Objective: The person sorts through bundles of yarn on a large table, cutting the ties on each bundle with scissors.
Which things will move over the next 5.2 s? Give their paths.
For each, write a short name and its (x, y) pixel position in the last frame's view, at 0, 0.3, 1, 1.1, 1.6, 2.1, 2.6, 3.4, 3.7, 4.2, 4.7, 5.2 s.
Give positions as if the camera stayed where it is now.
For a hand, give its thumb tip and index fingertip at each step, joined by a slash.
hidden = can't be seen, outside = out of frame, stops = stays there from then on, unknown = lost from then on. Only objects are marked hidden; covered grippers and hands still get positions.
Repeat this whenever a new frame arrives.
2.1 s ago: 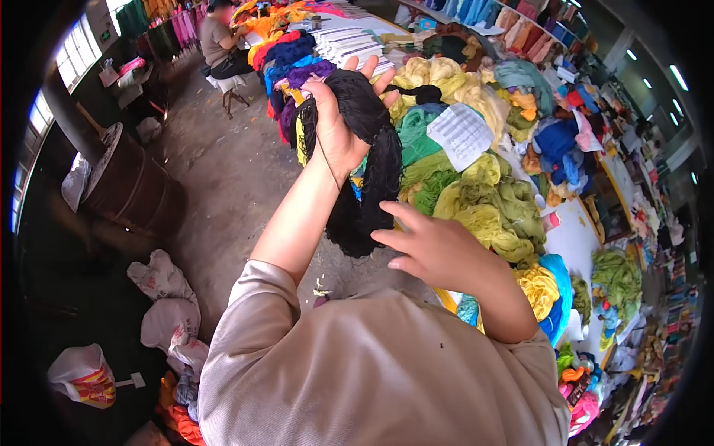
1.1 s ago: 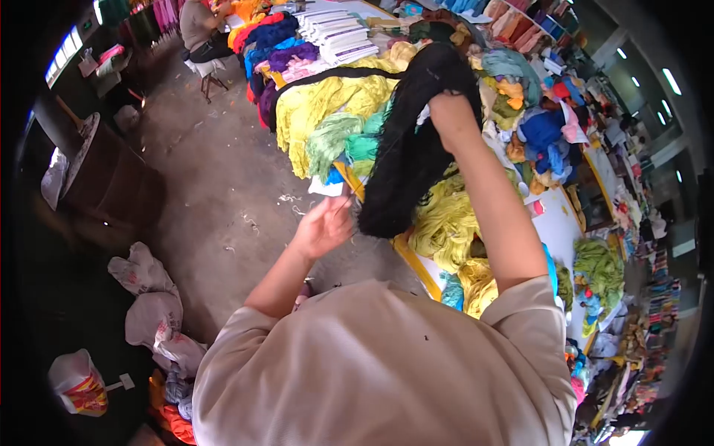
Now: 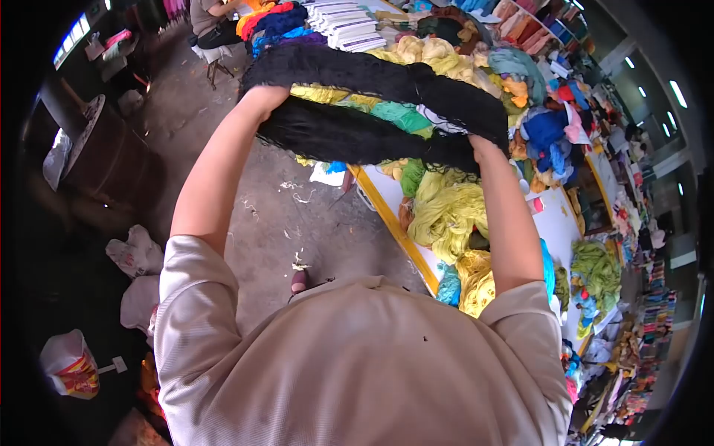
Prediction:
black yarn hank: (374, 109) (366, 115) (317, 107) (319, 111) (338, 109) (338, 98) (368, 126) (367, 107) (370, 119) (367, 117) (367, 120) (355, 133)
left hand: (300, 64)/(296, 51) (275, 100)/(271, 67) (232, 91)/(239, 81) (297, 113)/(284, 85) (249, 39)/(334, 17) (304, 30)/(375, 38) (326, 37)/(382, 38) (294, 43)/(389, 31) (295, 45)/(396, 36) (311, 48)/(392, 43) (316, 56)/(396, 45) (409, 74)/(372, 48)
right hand: (462, 110)/(468, 91) (464, 96)/(471, 75) (397, 83)/(402, 63) (380, 75)/(391, 64) (367, 192)/(364, 185) (423, 137)/(433, 129) (478, 102)/(473, 102) (398, 188)/(394, 180) (389, 204)/(386, 197) (438, 158)/(436, 152) (400, 138)/(407, 125) (383, 154)/(395, 139)

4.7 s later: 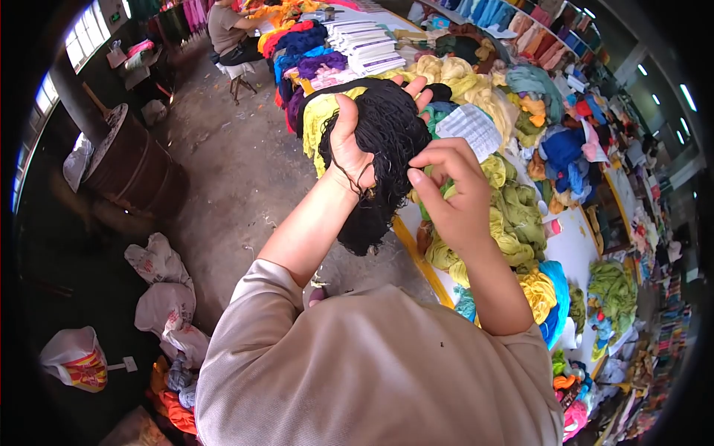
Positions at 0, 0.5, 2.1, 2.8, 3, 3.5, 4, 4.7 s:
black yarn hank: (382, 156) (370, 167) (402, 144) (385, 163) (405, 173) (465, 222) (476, 263) (489, 262)
left hand: (331, 93)/(410, 78) (422, 110)/(387, 79) (315, 111)/(321, 89) (325, 170)/(332, 88) (309, 90)/(362, 78) (459, 170)/(469, 177) (482, 196)/(483, 206) (493, 222)/(493, 233)
right hand: (413, 175)/(419, 163) (396, 190)/(408, 176) (493, 131)/(494, 117) (466, 151)/(480, 131) (451, 183)/(459, 166) (564, 324)/(563, 324) (545, 335)/(555, 339) (559, 334)/(559, 335)

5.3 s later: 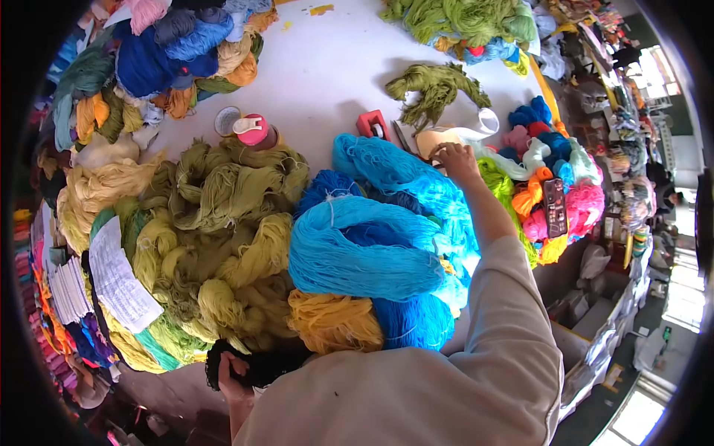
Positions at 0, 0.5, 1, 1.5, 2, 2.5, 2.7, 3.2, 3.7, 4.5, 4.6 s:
black yarn hank: (262, 366) (259, 411) outside outside outside outside outside outside outside outside outside
large scissors with blue-wrapped handle: (437, 159) (516, 277) outside outside outside outside outside outside outside outside outside
left hand: (221, 355)/(230, 359) (211, 413)/(223, 417) outside outside outside unknown
right hand: (444, 163)/(443, 156) (491, 264)/(519, 236) outside outside outside outside outside outside outside outside outside

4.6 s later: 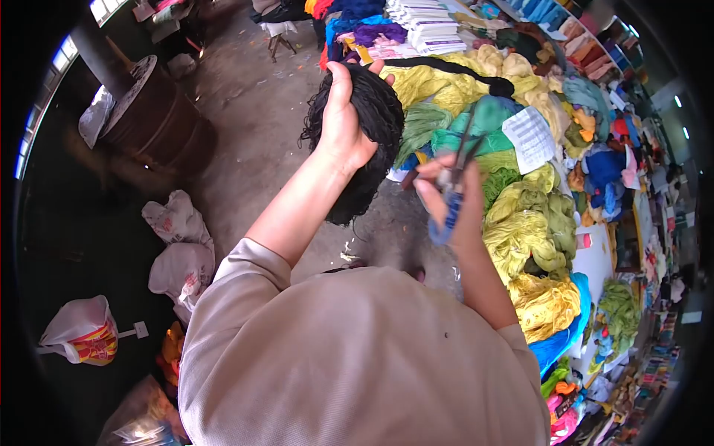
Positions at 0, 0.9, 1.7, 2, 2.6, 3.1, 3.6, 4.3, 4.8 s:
black yarn hank: (370, 134) (382, 140) (368, 142) (357, 143) (392, 140) (397, 140) (374, 140) (306, 119) (400, 122)
large scissors with blue-wrapped handle: (454, 178) (409, 149) (399, 157) (492, 141) (496, 144) (523, 152) (478, 161) (517, 241) (465, 148)
left hand: (324, 62)/(379, 64) (358, 67)/(412, 87) (365, 76)/(401, 98) (336, 72)/(381, 91) (358, 73)/(404, 85) (379, 62)/(398, 61) (370, 72)/(361, 61) (307, 64)/(304, 54) (451, 166)/(461, 82)
right hand: (421, 184)/(439, 162) (406, 153)/(409, 133) (398, 171)/(397, 147) (452, 170)/(464, 134) (462, 162)/(472, 137) (483, 152)/(502, 131) (457, 173)/(463, 152) (502, 247)/(506, 224) (423, 179)/(468, 109)

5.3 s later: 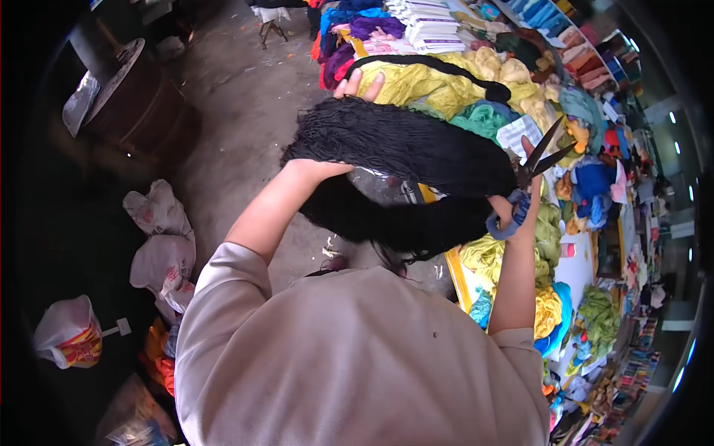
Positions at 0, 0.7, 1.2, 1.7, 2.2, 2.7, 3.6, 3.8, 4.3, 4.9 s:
black yarn hank: (402, 167) (391, 152) (370, 129) (358, 107) (385, 134) (378, 142) (343, 151) (389, 141) (386, 142) (383, 127)
large scissors with blue-wrapped handle: (524, 176) (512, 196) (477, 183) (383, 191) (414, 172) (410, 185) (459, 159) (460, 160) (506, 152) (575, 171)
left hand: (380, 135)/(393, 103) (250, 98)/(346, 48) (309, 82)/(396, 64) (367, 57)/(372, 59) (356, 90)/(381, 118) (359, 92)/(384, 117) (299, 79)/(324, 93) (443, 144)/(446, 126) (359, 133)/(367, 102) (308, 148)/(303, 89)
right hand: (491, 194)/(522, 143) (481, 206)/(506, 169) (450, 189)/(453, 158) (407, 180)/(357, 185) (401, 178)/(397, 176) (406, 183)/(388, 196) (447, 164)/(436, 150) (411, 196)/(445, 133) (478, 183)/(506, 124) (548, 181)/(566, 150)

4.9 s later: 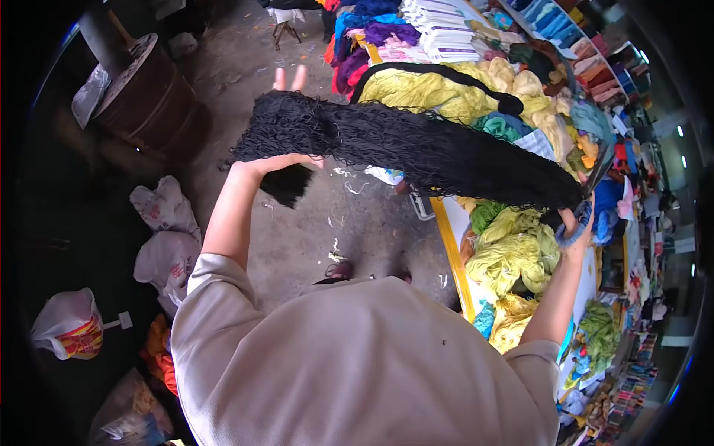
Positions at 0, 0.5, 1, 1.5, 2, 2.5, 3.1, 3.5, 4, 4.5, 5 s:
black yarn hank: (402, 145) (411, 142) (385, 138) (388, 178) (390, 166) (397, 179) (410, 185) (405, 186) (389, 182) (391, 179) (400, 196)
large scissors with blue-wrapped handle: (586, 195) (570, 197) (511, 207) (462, 219) (462, 225) (503, 172) (489, 185) (507, 165) (452, 239) (449, 233) (467, 211)
left hand: (325, 161)/(322, 101) (242, 89)/(301, 62) (329, 67)/(425, 60) (318, 94)/(418, 91) (333, 93)/(431, 84) (354, 95)/(442, 113) (371, 106)/(462, 135) (356, 110)/(448, 130) (337, 107)/(429, 111) (338, 108)/(429, 114) (357, 121)/(447, 141)
right hand: (559, 204)/(578, 174) (550, 216)/(557, 181) (513, 194)/(498, 180) (463, 240)/(439, 214) (447, 249)/(440, 213) (472, 176)/(483, 144) (458, 191)/(465, 162) (482, 180)/(485, 147) (449, 259)/(430, 239) (435, 249)/(427, 231) (461, 220)/(443, 206)

